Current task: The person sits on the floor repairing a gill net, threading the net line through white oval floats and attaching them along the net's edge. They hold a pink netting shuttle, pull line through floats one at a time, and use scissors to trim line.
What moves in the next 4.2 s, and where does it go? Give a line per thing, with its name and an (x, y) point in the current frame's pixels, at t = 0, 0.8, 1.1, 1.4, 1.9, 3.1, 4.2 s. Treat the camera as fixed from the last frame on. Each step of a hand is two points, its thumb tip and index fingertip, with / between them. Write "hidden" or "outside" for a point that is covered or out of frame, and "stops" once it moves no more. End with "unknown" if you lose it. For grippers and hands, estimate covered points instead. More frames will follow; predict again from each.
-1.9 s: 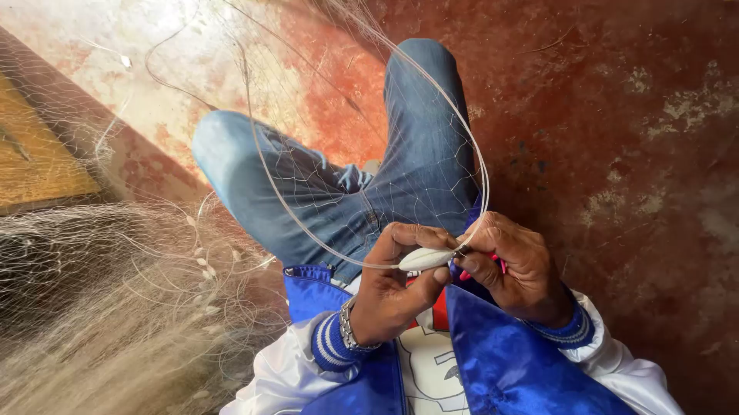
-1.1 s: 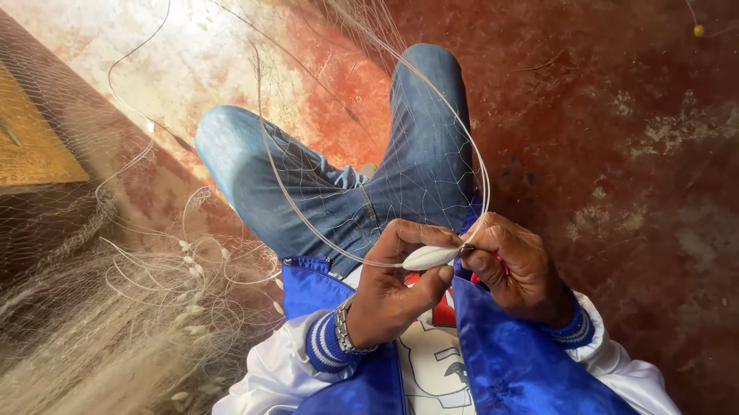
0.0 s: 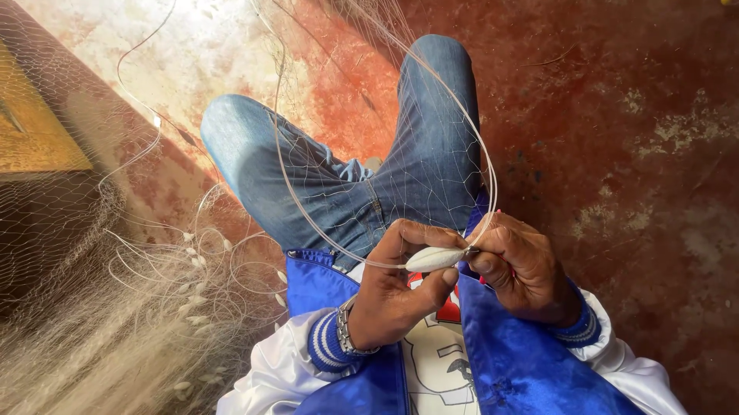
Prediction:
pink-handled scissors: (478, 265) (423, 213) (378, 213) (374, 231) (366, 271) stops
pink netting shuttle: hidden hidden (449, 172) (438, 175) (410, 121) (501, 128) (518, 136)
white oval float: (434, 259) (304, 219) (275, 232) (283, 237) (267, 267) (134, 284) (151, 292)
white oval float: hidden hidden hidden hidden outside (543, 78) (542, 96)
translucent gill net with white line: (127, 294) (101, 332) (90, 349) (74, 376) (72, 411) (124, 353) (133, 383)
left hand: (454, 279)/(447, 246) (314, 227)/(304, 199) (272, 239)/(274, 214) (267, 254)/(286, 228) (239, 313)/(254, 281) (121, 297)/(134, 276) (136, 306)/(145, 286)
right hand: (471, 262)/(468, 263) (437, 222)/(430, 212) (388, 209)/(392, 205) (375, 214)/(382, 206) (436, 56)/(422, 41) (521, 89)/(531, 79) (543, 90)/(542, 89)

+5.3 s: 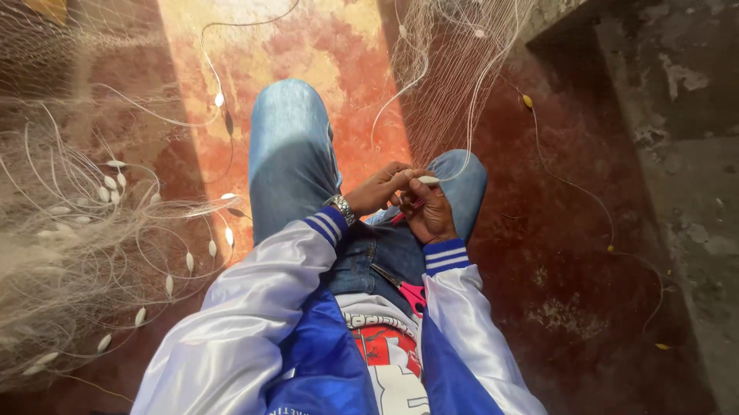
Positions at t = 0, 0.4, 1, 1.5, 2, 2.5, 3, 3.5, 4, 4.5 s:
white oval float: (426, 180) (410, 172) (418, 168) (422, 175) (423, 179) (417, 179) (418, 182) (410, 180) stops
translucent gill net with white line: (81, 242) (81, 259) (81, 268) (82, 268) (84, 268) (80, 270) (78, 283) stops
left hand: (412, 168)/(415, 173) (395, 159)/(397, 162) (390, 168)/(395, 172) (371, 148)/(373, 153) (360, 144)/(365, 147) (361, 144)/(365, 149) (338, 138)/(343, 140) (393, 176)/(391, 172) (389, 171)/(389, 175) (390, 172)/(387, 177)
right hand: (413, 180)/(419, 175) (426, 174)/(422, 168) (431, 170)/(420, 171) (425, 175)/(422, 170) (425, 183)/(423, 167) (430, 173)/(422, 170) (430, 173)/(421, 173) (420, 176)/(416, 172) (418, 171)/(413, 178) (422, 169)/(414, 182)

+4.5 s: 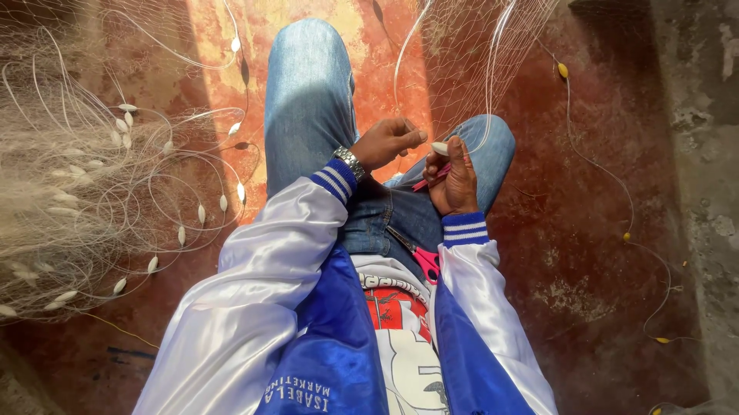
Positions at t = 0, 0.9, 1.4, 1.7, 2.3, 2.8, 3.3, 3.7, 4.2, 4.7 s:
pink-handled scissors: (423, 258) (423, 258) (423, 258) (423, 258) (453, 210) (475, 245) (506, 293) (518, 285) (543, 309) (512, 294)
pink netting shuttle: (432, 179) (441, 175) (461, 180) (481, 172) (515, 244) (528, 243) (568, 319) (581, 301) (609, 328) (630, 340)
white oval float: (441, 149) (439, 146) (451, 146) (440, 125) (494, 149) (512, 197) (517, 225) (558, 256) (565, 275) (571, 280)
translucent gill net with white line: (87, 202) (83, 195) (75, 149) (142, 41) (302, 57) (444, 75) (429, 67) (480, 79) (472, 132) (502, 143)
left hand: (423, 136)/(418, 141) (429, 137)/(423, 139) (444, 145)/(435, 153) (434, 126)/(439, 121) (505, 170)/(509, 167) (521, 223)/(524, 218) (523, 252)/(543, 213) (557, 285)/(564, 252) (555, 284)/(584, 267) (557, 292)/(596, 271)
right hand: (460, 137)/(447, 151) (446, 144)/(446, 139) (466, 149)/(463, 141) (485, 141)/(481, 138) (461, 213)/(464, 210) (523, 236)/(521, 223) (543, 305)/(548, 285) (549, 291)/(577, 270) (570, 314)/(594, 299) (569, 309)/(595, 310)

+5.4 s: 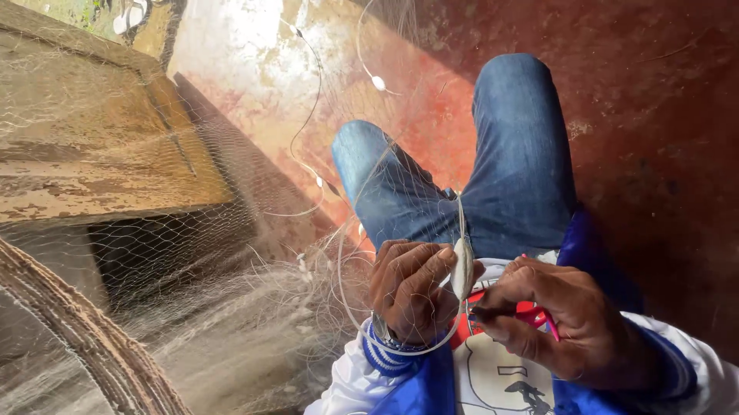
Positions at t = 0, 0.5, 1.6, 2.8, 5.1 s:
pink netting shuttle: (544, 309) (541, 311) (537, 311) (538, 314) outside
white oval float: (463, 267) (462, 268) (462, 271) (471, 271) (215, 287)
translucent gill net with white line: (231, 323) (232, 318) (227, 308) (231, 318) outside
left hand: (475, 266)/(450, 255) (480, 265)/(453, 258) (476, 263)/(453, 259) (469, 270)/(457, 259) (212, 292)/(197, 282)
right hand: (492, 331)/(490, 317) (492, 329)/(488, 316) (488, 327)/(477, 318) (490, 322)/(482, 325) outside

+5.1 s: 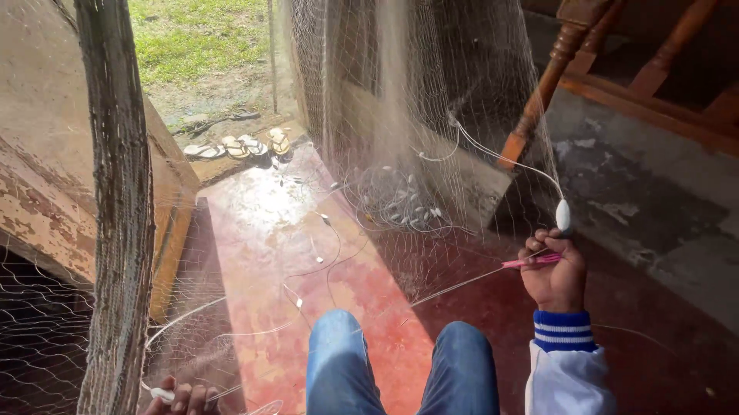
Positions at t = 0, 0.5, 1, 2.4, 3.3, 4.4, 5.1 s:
pink netting shuttle: (532, 261) (538, 285) (536, 306) (457, 343) (459, 340) (525, 290) (649, 378)
white oval float: (162, 394) (151, 394) (141, 394) outside outside hidden hidden
white oval float: (562, 216) (562, 245) (566, 268) (483, 307) (472, 304) (346, 322) (420, 314)
white oval float: (451, 120) (451, 120) (451, 120) (451, 120) (451, 120) (451, 120) (519, 233)
translucent gill net with white line: (393, 150) (379, 140) (398, 159) (393, 238) (382, 216) (408, 186) (387, 208)
right hand: (550, 244)/(558, 235) (565, 248)/(547, 236) (559, 274)/(556, 264) (468, 300)/(445, 290) (482, 312)/(466, 284) (560, 252)/(557, 243) (702, 351)/(701, 341)

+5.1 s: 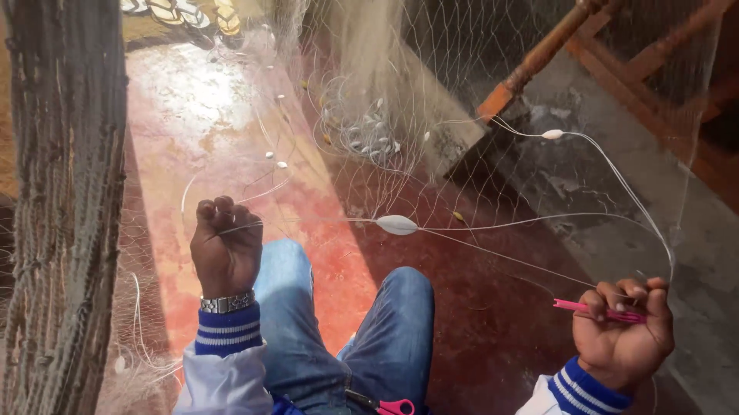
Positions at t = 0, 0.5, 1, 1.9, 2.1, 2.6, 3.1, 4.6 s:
pink netting shuttle: (599, 311) (592, 307) (439, 298) hidden hidden hidden (446, 215) (567, 376)
white oval float: (396, 225) (391, 218) (396, 158) hidden hidden hidden hidden hidden
white oval float: (552, 134) (549, 138) hidden hidden hidden (370, 178) (228, 231) (244, 167)
translucent gill net with white line: (381, 98) (371, 99) (422, 81) (419, 57) (418, 59) (450, 82) (459, 94) (421, 128)
left hand: (205, 205)/(206, 212) (178, 204)/(181, 209) (232, 205)/(244, 182) (404, 109)/(353, 84) (360, 81)/(309, 77) (370, 153)/(384, 137) (237, 222)/(254, 186) (240, 159)/(241, 145)
right hand: (658, 293)/(661, 285) (650, 288)/(651, 279) (460, 273)/(453, 259) unknown

